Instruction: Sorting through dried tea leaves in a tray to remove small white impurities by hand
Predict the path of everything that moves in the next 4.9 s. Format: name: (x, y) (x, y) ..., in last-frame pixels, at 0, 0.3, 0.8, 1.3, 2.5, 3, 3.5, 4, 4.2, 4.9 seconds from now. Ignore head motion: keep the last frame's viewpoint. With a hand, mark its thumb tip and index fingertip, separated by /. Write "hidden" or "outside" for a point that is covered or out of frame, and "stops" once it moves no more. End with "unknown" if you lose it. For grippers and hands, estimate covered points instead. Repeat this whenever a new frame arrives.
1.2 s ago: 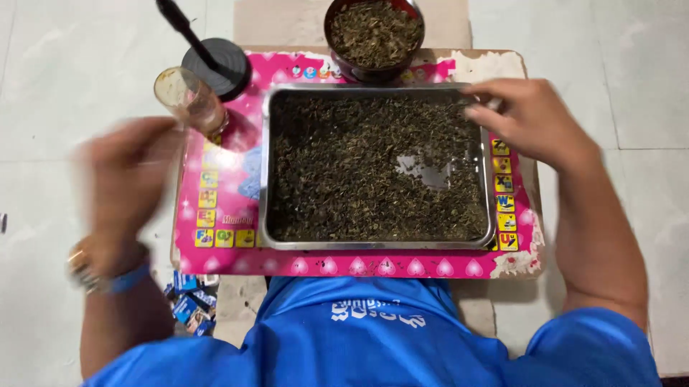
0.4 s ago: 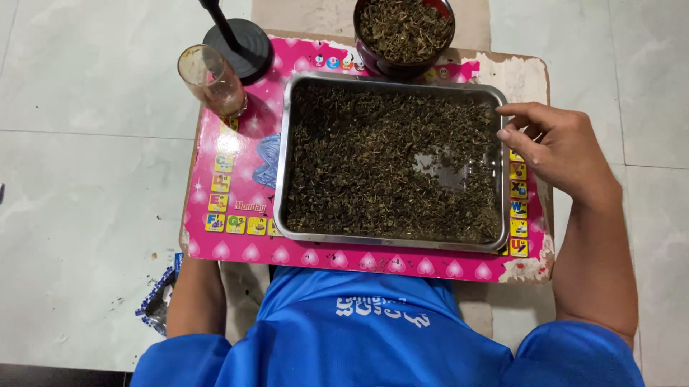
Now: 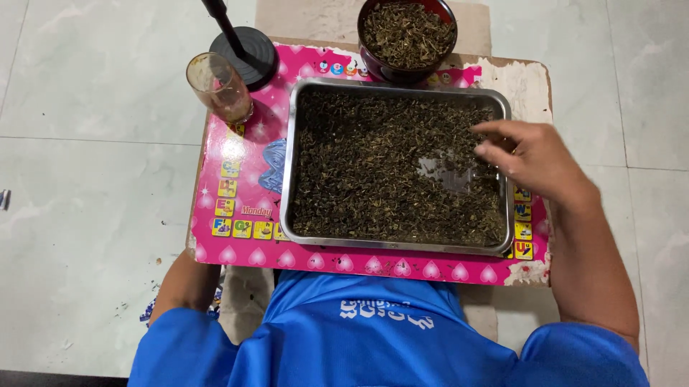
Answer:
left hand: (189, 168)/(210, 175) (182, 160)/(208, 170) (236, 177)/(234, 160) (364, 199)/(370, 148) (382, 155)/(386, 132) (384, 156)/(386, 131) (375, 143)/(375, 135) (370, 129)/(372, 125) (384, 147)/(387, 132) (378, 142)/(374, 135)
right hand: (480, 151)/(473, 128) (444, 157)/(439, 139) (380, 155)/(377, 147) (394, 200)/(384, 140) (419, 153)/(425, 151) (414, 136)/(416, 140) (406, 133)/(406, 131) (403, 136)/(401, 130) (403, 145)/(404, 138) (408, 140)/(412, 139)

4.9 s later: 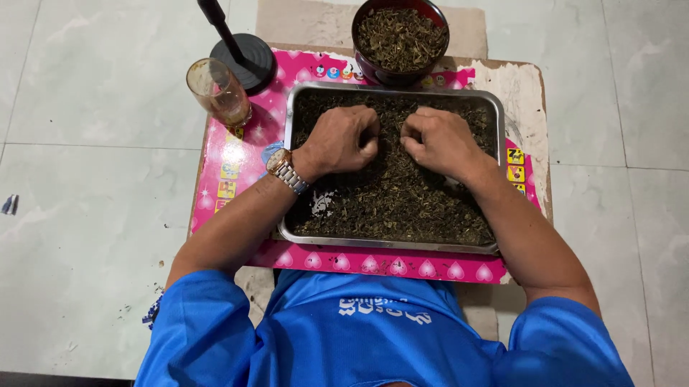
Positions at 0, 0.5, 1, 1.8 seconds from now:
left hand: (375, 141)/(371, 134) (377, 142)/(371, 140) (369, 110)/(370, 109) (366, 50)/(370, 48)
right hand: (405, 139)/(409, 138) (419, 40)/(414, 39) (409, 122)/(406, 113) (405, 123)/(405, 127)

